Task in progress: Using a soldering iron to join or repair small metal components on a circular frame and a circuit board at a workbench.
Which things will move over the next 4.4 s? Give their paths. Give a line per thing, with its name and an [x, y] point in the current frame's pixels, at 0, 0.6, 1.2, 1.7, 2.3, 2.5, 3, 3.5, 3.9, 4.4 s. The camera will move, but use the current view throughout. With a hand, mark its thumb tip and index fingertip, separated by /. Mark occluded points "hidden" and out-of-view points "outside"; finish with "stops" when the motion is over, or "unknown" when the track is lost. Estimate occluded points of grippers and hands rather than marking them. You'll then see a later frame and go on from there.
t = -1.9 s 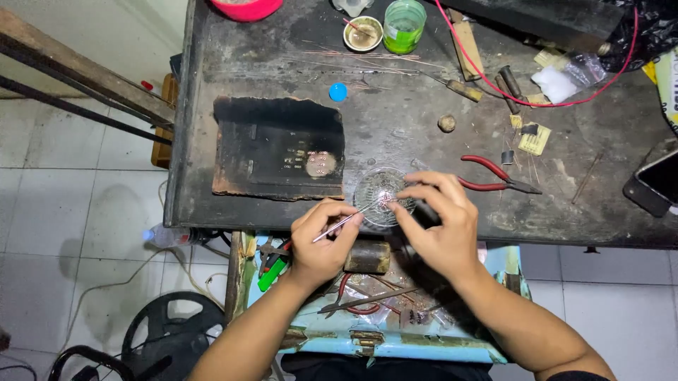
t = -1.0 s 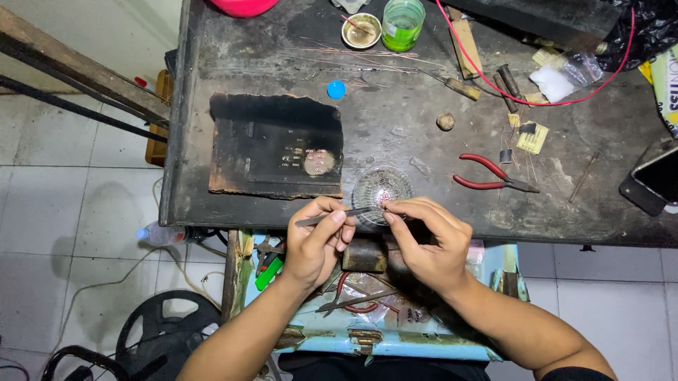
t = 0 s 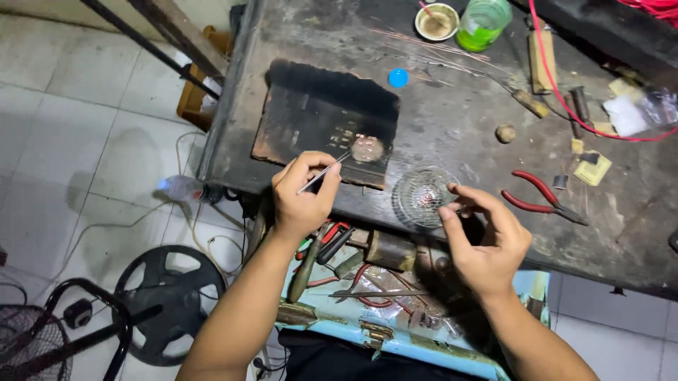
metal tweezers: [323, 173] [325, 162] [324, 161] [325, 161] [325, 159] [323, 162] [382, 219] [383, 216] [383, 216] [380, 222]
left hand: [335, 164]/[334, 166] [335, 157]/[334, 155] [331, 156]/[332, 155] [332, 156]/[333, 156] [332, 156]/[333, 154] [331, 156]/[332, 155] [400, 211]/[401, 211] [402, 206]/[401, 209] [402, 207]/[400, 210] [403, 213]/[406, 216]
right hand: [445, 204]/[457, 191] [448, 204]/[458, 190] [446, 202]/[457, 188] [445, 202]/[454, 189] [447, 201]/[455, 187] [457, 193]/[466, 180] [456, 193]/[467, 175] [453, 195]/[461, 176] [452, 194]/[459, 177] [451, 196]/[447, 189]

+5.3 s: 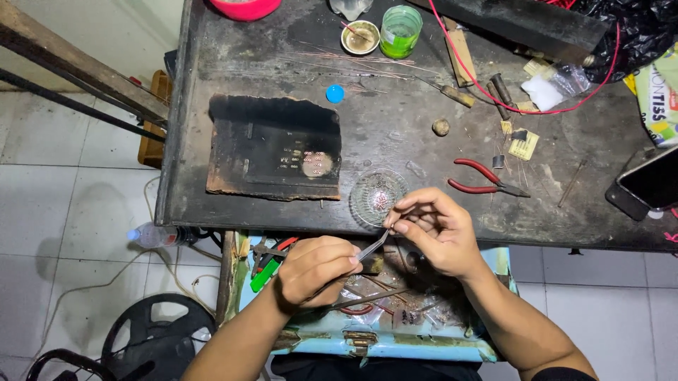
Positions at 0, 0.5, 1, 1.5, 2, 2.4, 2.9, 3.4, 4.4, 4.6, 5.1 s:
metal tweezers: [362, 255] [363, 253] [363, 254] [358, 262] [348, 269] [306, 241] [294, 198] [295, 197] [339, 231] [341, 228] [345, 221]
left hand: [359, 264]/[356, 266] [361, 261]/[358, 266] [362, 261]/[359, 265] [366, 263]/[361, 267] [360, 267]/[360, 266] [322, 219]/[324, 223] [298, 185]/[298, 191] [299, 185]/[299, 190] [355, 217]/[353, 219] [356, 213]/[355, 216] [360, 211]/[357, 214]
right hand: [399, 223]/[400, 204] [400, 227]/[404, 205] [398, 230]/[404, 205] [398, 230]/[395, 209] [396, 231]/[387, 210] [398, 217]/[402, 180] [401, 199]/[407, 173] stops

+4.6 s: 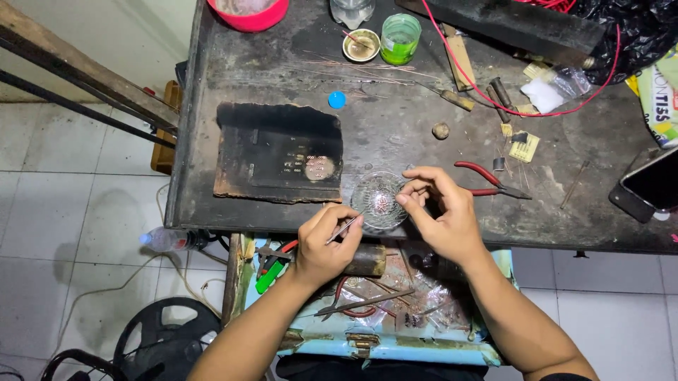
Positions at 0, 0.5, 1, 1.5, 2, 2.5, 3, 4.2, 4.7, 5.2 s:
metal tweezers: [343, 229] [348, 222] [323, 216] [327, 219] [333, 218] [334, 218] [277, 197] [280, 192] stops
left hand: [359, 214]/[357, 217] [363, 212]/[360, 215] [337, 208]/[339, 211] [340, 214]/[341, 216] [341, 214]/[342, 216] [343, 215]/[345, 215] [288, 186]/[288, 189] stops
right hand: [401, 196]/[406, 176] [401, 197]/[404, 177] [382, 217]/[389, 197] [380, 217]/[392, 200] [383, 217]/[400, 199] [382, 217]/[398, 197] [392, 210]/[411, 185] [395, 202]/[413, 179] stops

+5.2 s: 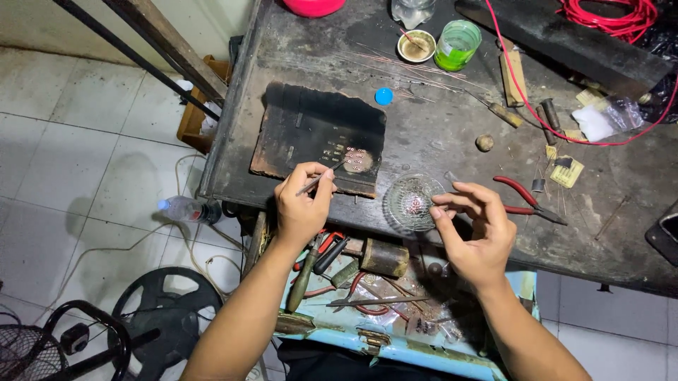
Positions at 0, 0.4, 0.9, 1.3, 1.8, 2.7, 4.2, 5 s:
metal tweezers: [319, 180] [324, 187] [333, 202] [379, 218] [383, 218] [367, 210] [358, 210] [316, 177]
left hand: [327, 171]/[328, 175] [332, 177]/[332, 180] [353, 188]/[353, 194] [398, 208]/[399, 208] [401, 210]/[400, 209] [378, 206]/[379, 208] [373, 207]/[374, 205] [325, 171]/[325, 175]
right hand: [434, 207]/[456, 187] [433, 207]/[454, 187] [442, 196]/[459, 180] [436, 204]/[446, 187] [435, 205]/[444, 189] [420, 212]/[430, 205] [418, 216]/[433, 201] [432, 204]/[451, 188]

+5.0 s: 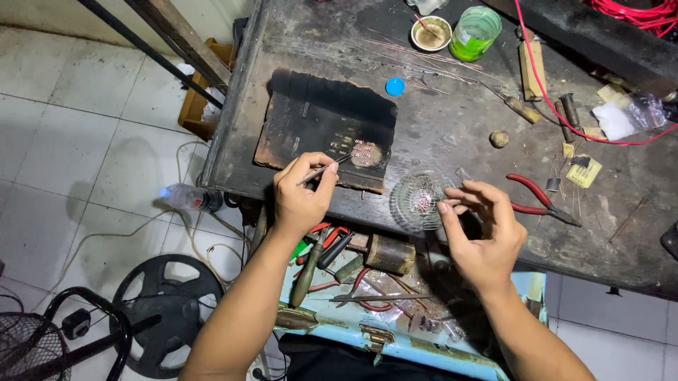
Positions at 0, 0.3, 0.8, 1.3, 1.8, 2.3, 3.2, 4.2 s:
metal tweezers: [323, 169] [323, 170] [322, 170] [321, 169] [319, 171] [363, 212] [390, 214] [390, 245]
left hand: [332, 164]/[333, 167] [330, 164]/[331, 166] [329, 163]/[331, 166] [329, 163]/[331, 166] [328, 163]/[329, 166] [385, 203]/[387, 204] [408, 209]/[408, 207] [407, 237]/[406, 238]
right hand: [444, 201]/[465, 185] [444, 201]/[466, 185] [444, 200]/[465, 184] [444, 200]/[464, 185] [445, 200]/[462, 186] [494, 198]/[456, 234] [493, 199]/[457, 226] [443, 214]/[444, 199]

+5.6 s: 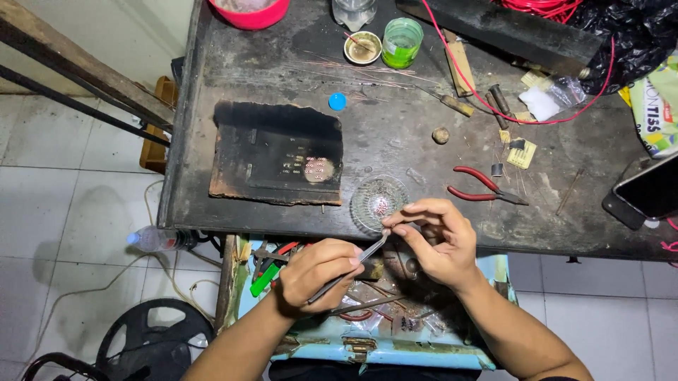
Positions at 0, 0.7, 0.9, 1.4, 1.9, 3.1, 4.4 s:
metal tweezers: [350, 267] [350, 268] [349, 268] [351, 268] [350, 269] [294, 210] [345, 237]
left hand: [361, 267]/[356, 261] [360, 267]/[357, 262] [360, 267]/[355, 263] [364, 268]/[363, 267] [364, 264]/[363, 265] [297, 196]/[297, 200] [363, 227]/[363, 227]
right hand: [398, 226]/[408, 211] [399, 231]/[410, 213] [400, 232]/[411, 215] [400, 229]/[408, 212] [399, 230]/[399, 210] [395, 212]/[403, 178] [407, 202]/[413, 176]

